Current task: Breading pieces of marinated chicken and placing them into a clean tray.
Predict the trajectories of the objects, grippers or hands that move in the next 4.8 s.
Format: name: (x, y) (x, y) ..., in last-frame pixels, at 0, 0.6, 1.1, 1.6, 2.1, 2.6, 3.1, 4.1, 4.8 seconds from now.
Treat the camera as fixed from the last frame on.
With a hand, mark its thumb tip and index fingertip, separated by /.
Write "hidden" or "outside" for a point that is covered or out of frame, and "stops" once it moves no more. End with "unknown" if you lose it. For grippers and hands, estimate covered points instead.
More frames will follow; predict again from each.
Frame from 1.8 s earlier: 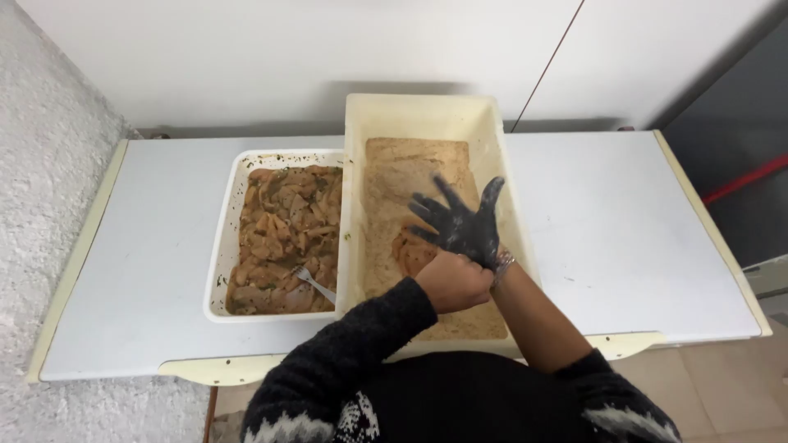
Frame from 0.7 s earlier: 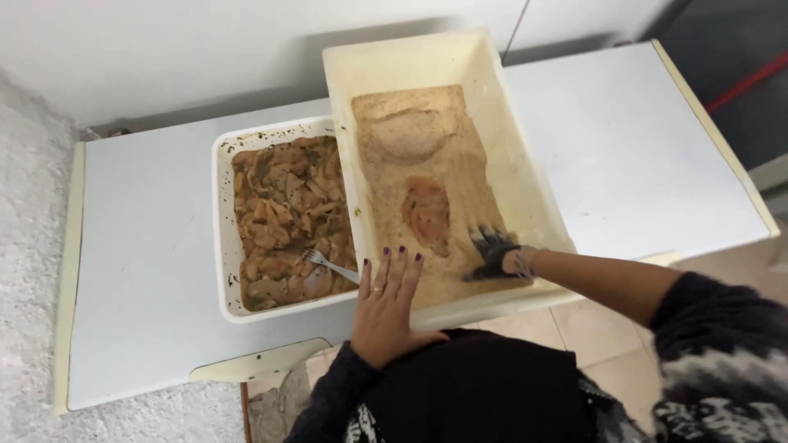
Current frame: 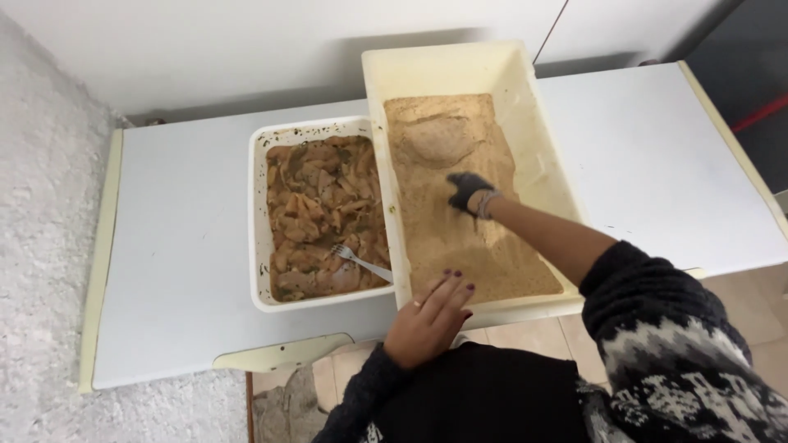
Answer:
large chicken fillet: (468, 212) (468, 212) (468, 212) (468, 212) (476, 209) (484, 171) (474, 212) hidden hidden
left hand: (468, 315)/(462, 280) (455, 288)/(447, 257) (454, 292)/(453, 267) (450, 290)/(449, 271) (454, 294)/(454, 279) (452, 294)/(452, 285) (448, 290)/(449, 281) stops
right hand: (447, 215)/(441, 193) (438, 233)/(426, 231) (453, 194)/(441, 188) (470, 248)/(460, 252) (454, 188)/(465, 168) (471, 191)/(467, 170) (427, 292)/(420, 271) (466, 258)/(459, 255) (460, 202)/(459, 200)

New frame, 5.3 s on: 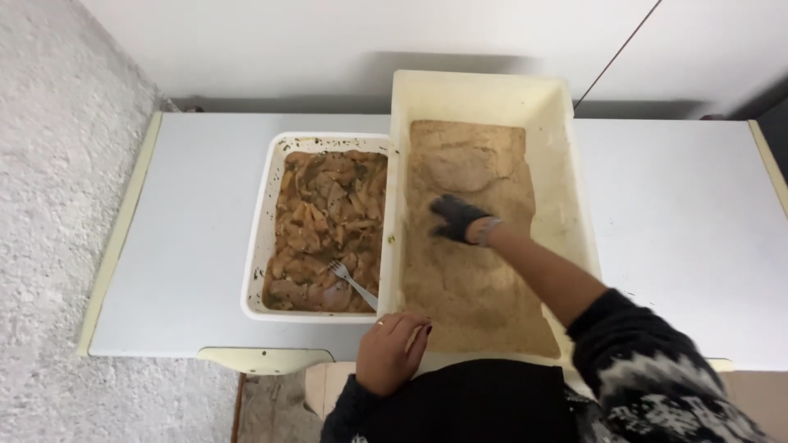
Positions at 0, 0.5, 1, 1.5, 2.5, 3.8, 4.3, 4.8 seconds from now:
right hand: (437, 231)/(437, 201) (457, 211)/(450, 197) (472, 227)/(462, 214) (450, 282)/(445, 277) (479, 224)/(475, 213) (487, 251)/(476, 237) (477, 292)/(468, 288) (442, 235)/(443, 231)

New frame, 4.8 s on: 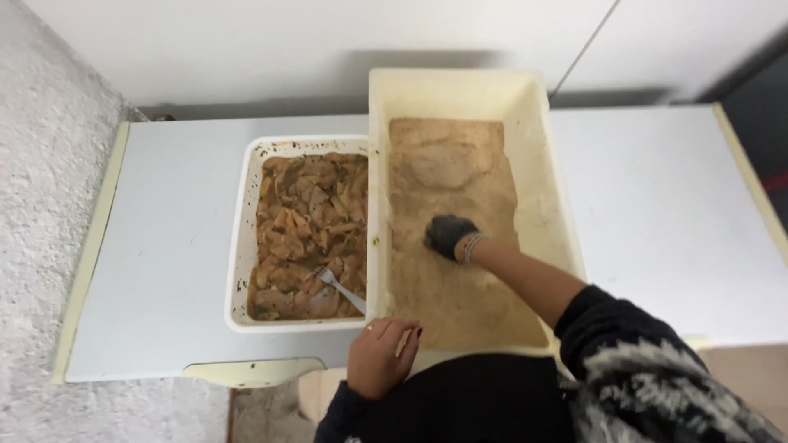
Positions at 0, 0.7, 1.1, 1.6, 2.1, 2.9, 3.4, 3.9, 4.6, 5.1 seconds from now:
large chicken fillet: hidden hidden hidden hidden (467, 224) (481, 194) (445, 161) (434, 158) stops
left hand: (417, 329)/(412, 326) (414, 320)/(409, 316) (411, 320)/(408, 314) (410, 320)/(406, 314) (410, 316)/(406, 311) (412, 318)/(410, 313) (414, 316)/(411, 311) (412, 312)/(409, 306) (374, 314)/(360, 305) (297, 322)/(238, 260)
right hand: (433, 239)/(434, 235) (478, 247)/(476, 241) (461, 299)/(455, 298) (453, 230)/(453, 227) (463, 222)/(476, 209) (481, 173)/(489, 160) (473, 156)/(491, 149) (435, 171)/(442, 146) (343, 259)/(339, 253) (341, 271)/(340, 267)

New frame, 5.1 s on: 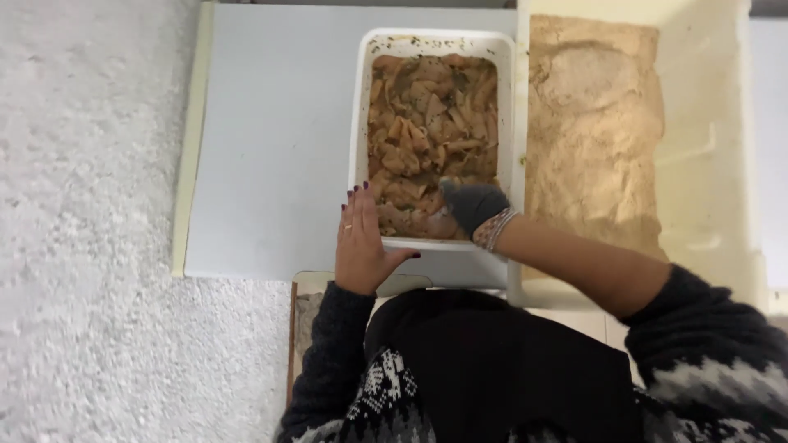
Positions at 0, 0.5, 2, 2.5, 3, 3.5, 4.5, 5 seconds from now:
metal fork: (445, 212) (462, 207) (447, 186) (438, 159) (456, 71) (455, 116) (453, 203) (470, 153)
ragged pink chicken piece: (425, 223) (426, 214) (423, 219) (413, 202) (410, 118) (418, 135) stops
small chicken fillet: hidden hidden hidden hidden hidden (443, 209) (441, 224) (455, 191)
right hand: (453, 204)/(449, 199) (478, 198)/(492, 205) (466, 171)/(462, 174) (464, 138)/(452, 137) (467, 62)/(475, 64) (477, 155)/(479, 156) (459, 183)/(467, 188) (499, 135)/(495, 133)

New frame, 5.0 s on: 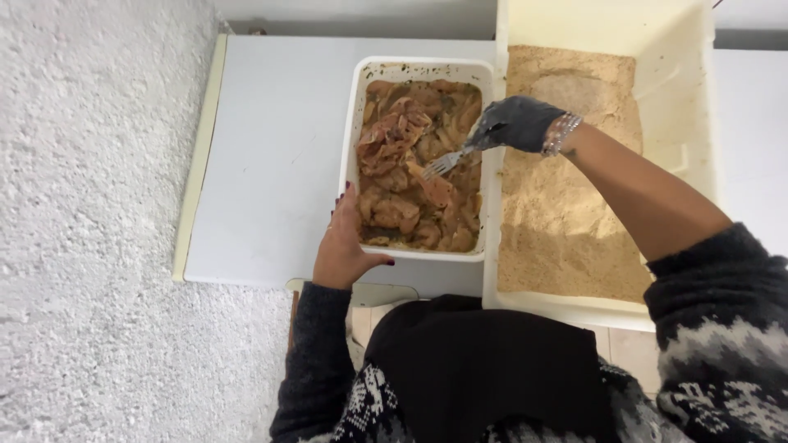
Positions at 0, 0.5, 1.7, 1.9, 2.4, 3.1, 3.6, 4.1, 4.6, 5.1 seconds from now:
metal fork: (453, 158) (564, 159) (589, 182) (583, 181) (569, 240) (464, 181) (440, 223) stops
small chicken fillet: (435, 188) (529, 188) (557, 208) (560, 200) (579, 191) (579, 191) (579, 191) (579, 191) hidden hidden
left hand: (394, 263)/(350, 185) (486, 286)/(444, 203) (483, 260)/(453, 203) (487, 260)/(459, 204) (497, 259)/(485, 208) (472, 308)/(465, 290) (491, 283)/(480, 246) (491, 276)/(489, 251) (497, 270)/(503, 247) (497, 274)/(507, 239)
right hand: (482, 143)/(479, 142) (583, 149)/(574, 141) (584, 172)/(597, 176) (593, 168)/(596, 176) (576, 245)/(575, 248) (460, 222)/(456, 216) (537, 190)/(530, 175) (469, 282)/(486, 251) (531, 190)/(533, 168) (521, 241)/(522, 241)

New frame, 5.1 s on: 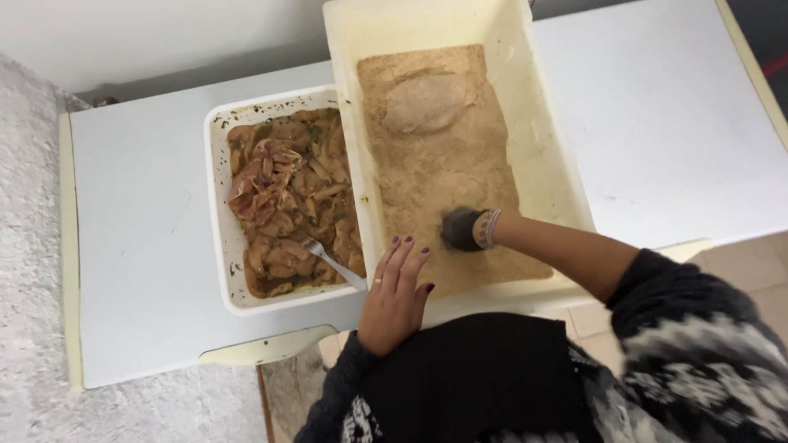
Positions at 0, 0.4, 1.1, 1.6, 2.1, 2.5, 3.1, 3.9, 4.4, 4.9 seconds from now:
left hand: (428, 286)/(424, 251) (432, 287)/(433, 252) (425, 282)/(427, 251) (424, 279)/(425, 250) (416, 272)/(415, 243) (414, 271)/(413, 242) (417, 270)/(416, 243) (413, 272)/(416, 246) (410, 268)/(411, 240) (404, 264)/(410, 234)
right hand: (458, 235)/(460, 235) (446, 213)/(445, 209) (451, 236)/(446, 232) (453, 196)/(454, 166) (420, 248)/(410, 220) (414, 293)/(419, 286) (475, 197)/(474, 193) (435, 194)/(438, 192) (413, 190)/(407, 176) (436, 288)/(420, 269)

